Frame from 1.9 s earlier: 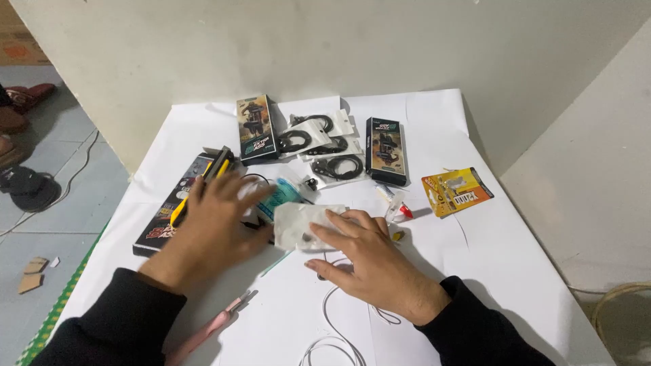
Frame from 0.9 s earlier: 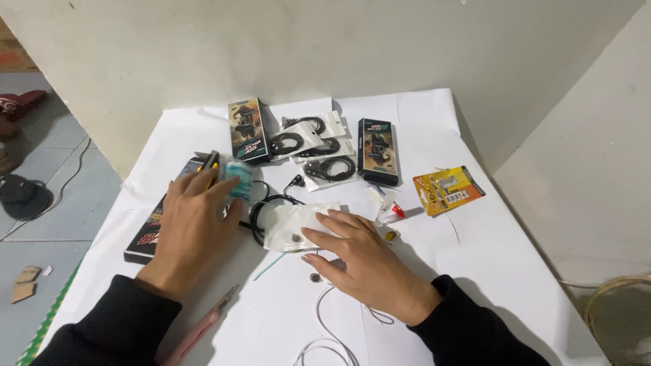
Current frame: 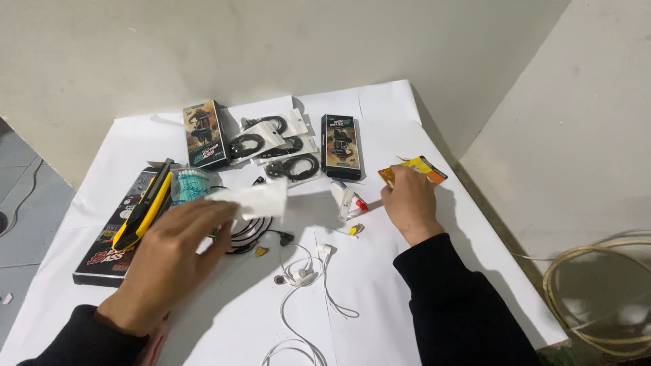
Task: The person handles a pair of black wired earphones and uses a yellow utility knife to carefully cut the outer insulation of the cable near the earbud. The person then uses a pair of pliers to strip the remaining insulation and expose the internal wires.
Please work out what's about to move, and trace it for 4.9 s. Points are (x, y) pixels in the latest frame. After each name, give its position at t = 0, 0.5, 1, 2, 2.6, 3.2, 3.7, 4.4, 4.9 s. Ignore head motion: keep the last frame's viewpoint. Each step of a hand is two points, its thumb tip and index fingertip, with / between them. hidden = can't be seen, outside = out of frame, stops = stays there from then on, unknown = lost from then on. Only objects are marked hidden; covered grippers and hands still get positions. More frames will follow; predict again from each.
white plastic pouch: (250, 201) (193, 182) (192, 184) (182, 189) stops
yellow glue blister card: (415, 170) (399, 143) (384, 172) (378, 176) stops
white wired earphones: (303, 298) (303, 298) (303, 298) (292, 314) (295, 305) (286, 294) (280, 317) (275, 310) (287, 297)
left hand: (231, 230)/(241, 210) (187, 210)/(189, 190) (190, 206)/(187, 181) (249, 266)/(256, 268) outside (255, 259)/(261, 261) (233, 254)/(244, 243) (236, 244)/(240, 238) (237, 242)/(241, 240)
right hand: (391, 187)/(392, 187) (397, 159)/(385, 149) (403, 161)/(397, 148) (294, 282)/(303, 279) (305, 278)/(306, 277) (284, 251)/(292, 246) (297, 339)/(298, 315) (298, 328)/(294, 301) (305, 306)/(302, 295)

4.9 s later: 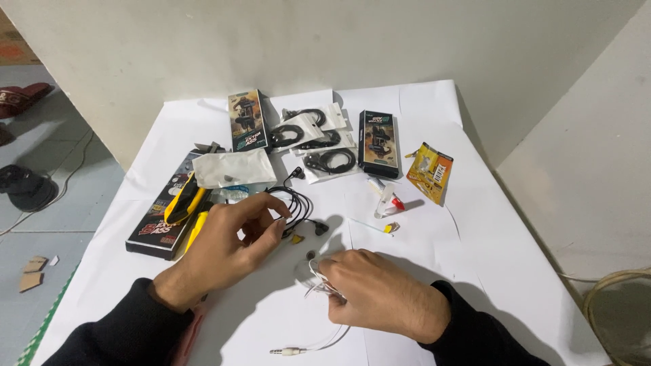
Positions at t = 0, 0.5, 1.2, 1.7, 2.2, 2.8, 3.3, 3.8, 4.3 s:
white wired earphones: (319, 285) (319, 276) (377, 183) (382, 107) (374, 156) stops
black wired earphones: (291, 206) (291, 206) (291, 206) (291, 206) (273, 209) (281, 214) (278, 216) (283, 212) (276, 210)
left hand: (284, 224)/(286, 223) (283, 224)/(286, 221) (271, 214)/(275, 217) (270, 218)/(276, 216) (265, 207)/(268, 203) (275, 226)/(270, 227) (281, 227)/(281, 221) (286, 234)/(291, 220) (301, 250)/(304, 244)
right hand: (340, 296)/(337, 285) (347, 294)/(335, 292) (369, 192)/(372, 171) (379, 104)/(385, 97) (378, 146)/(379, 140) (318, 229)/(311, 219) (318, 238)/(314, 225) (321, 231)/(317, 220) (307, 253)/(309, 241)

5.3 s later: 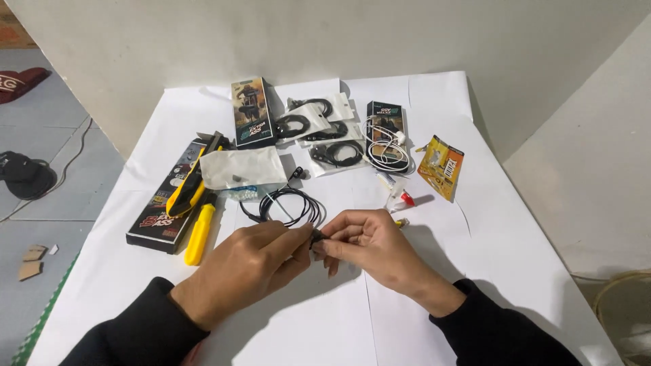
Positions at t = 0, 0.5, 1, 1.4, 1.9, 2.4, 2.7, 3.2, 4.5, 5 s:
black wired earphones: (292, 209) (292, 209) (292, 209) (293, 208) (293, 209) (296, 208) (295, 210) (297, 209) (303, 217) (301, 218)
left hand: (308, 247)/(312, 231) (308, 245)/(306, 243) (303, 246)/(301, 254) (307, 239)/(301, 248) (308, 254)/(318, 254) (323, 249)/(315, 260) (320, 248)/(311, 265) (320, 247)/(310, 270) (294, 219)/(279, 244) (234, 324)/(205, 306)
right hand: (318, 248)/(317, 241) (317, 250)/(314, 240) (319, 253)/(314, 241) (316, 256)/(309, 239) (316, 246)/(324, 244) (330, 235)/(318, 220) (329, 244)/(315, 220) (328, 245)/(315, 222) (341, 223)/(329, 206) (344, 219)/(331, 217)

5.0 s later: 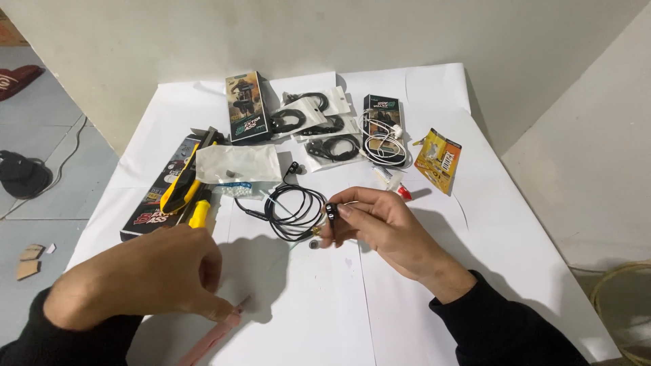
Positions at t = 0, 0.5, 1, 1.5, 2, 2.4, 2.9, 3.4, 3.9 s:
black wired earphones: (295, 211) (299, 211) (298, 212) (299, 213) (299, 213) (298, 213) (310, 208) (292, 203) (294, 202)
yellow utility knife: (184, 180) (184, 180) (184, 180) (184, 180) (183, 135) (229, 164) (275, 212) (285, 223) (291, 230)
yellow-handled screwdriver: (199, 215) (199, 215) (199, 220) (208, 228) stops
left hand: (229, 319)/(199, 301) (203, 187)/(181, 211) (214, 227)/(181, 238) (182, 169)/(154, 164) (176, 159)/(168, 142) (233, 185)/(243, 179) (305, 247)/(306, 229) (305, 251)/(295, 259) (306, 253)/(294, 263)
right hand: (339, 212)/(326, 210) (338, 210)/(329, 209) (327, 228)/(319, 223) (323, 237)/(318, 228) (319, 243)/(316, 236) (323, 226)/(321, 247) (314, 238)/(310, 255) (317, 250)/(309, 239) (312, 260)/(304, 265)

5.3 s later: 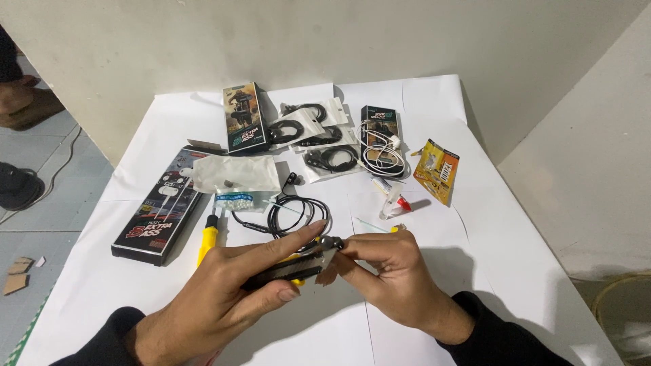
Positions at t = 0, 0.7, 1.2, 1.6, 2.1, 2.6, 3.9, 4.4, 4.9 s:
yellow utility knife: (288, 268) (288, 272) (285, 276) (284, 280) (281, 282) (280, 282) (280, 281) (281, 281) (256, 265)
left hand: (293, 291)/(315, 224) (299, 291)/(321, 233) (299, 293)/(322, 236) (301, 298)/(323, 238) (294, 298)/(324, 239) (294, 297)/(325, 243) (299, 294)/(321, 240) (303, 291)/(322, 240) (300, 271)/(295, 267)
right hand: (327, 258)/(320, 275) (322, 267)/(315, 273) (327, 266)/(324, 268) (332, 267)/(323, 264) (331, 270)/(322, 271) (331, 272)/(324, 274) (333, 266)/(329, 259) (330, 262)/(330, 256) (320, 263)/(324, 255)

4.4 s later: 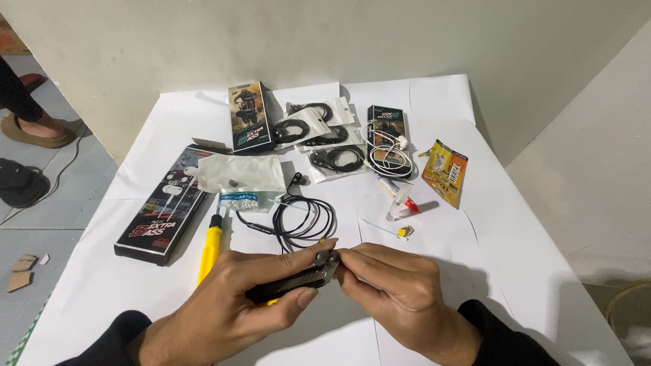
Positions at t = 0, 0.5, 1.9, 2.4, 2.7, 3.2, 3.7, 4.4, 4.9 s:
yellow utility knife: (288, 284) (262, 267) (276, 280) (281, 287) (284, 291) (264, 281) (281, 279) (298, 275) (297, 280)
left hand: (310, 295)/(331, 242) (308, 274)/(302, 269) (305, 284)/(309, 273) (299, 296)/(303, 270) (299, 298)/(309, 259) (288, 282)/(297, 257) (279, 295)/(306, 221) (297, 291)/(319, 234) (296, 298)/(318, 231)
right hand: (338, 265)/(339, 258) (329, 266)/(332, 258) (333, 273)/(319, 259) (318, 283)/(317, 268) (321, 278)/(315, 264) (321, 271)/(311, 260) (336, 251)/(326, 242) (340, 262)/(331, 244) (340, 260)/(334, 247)

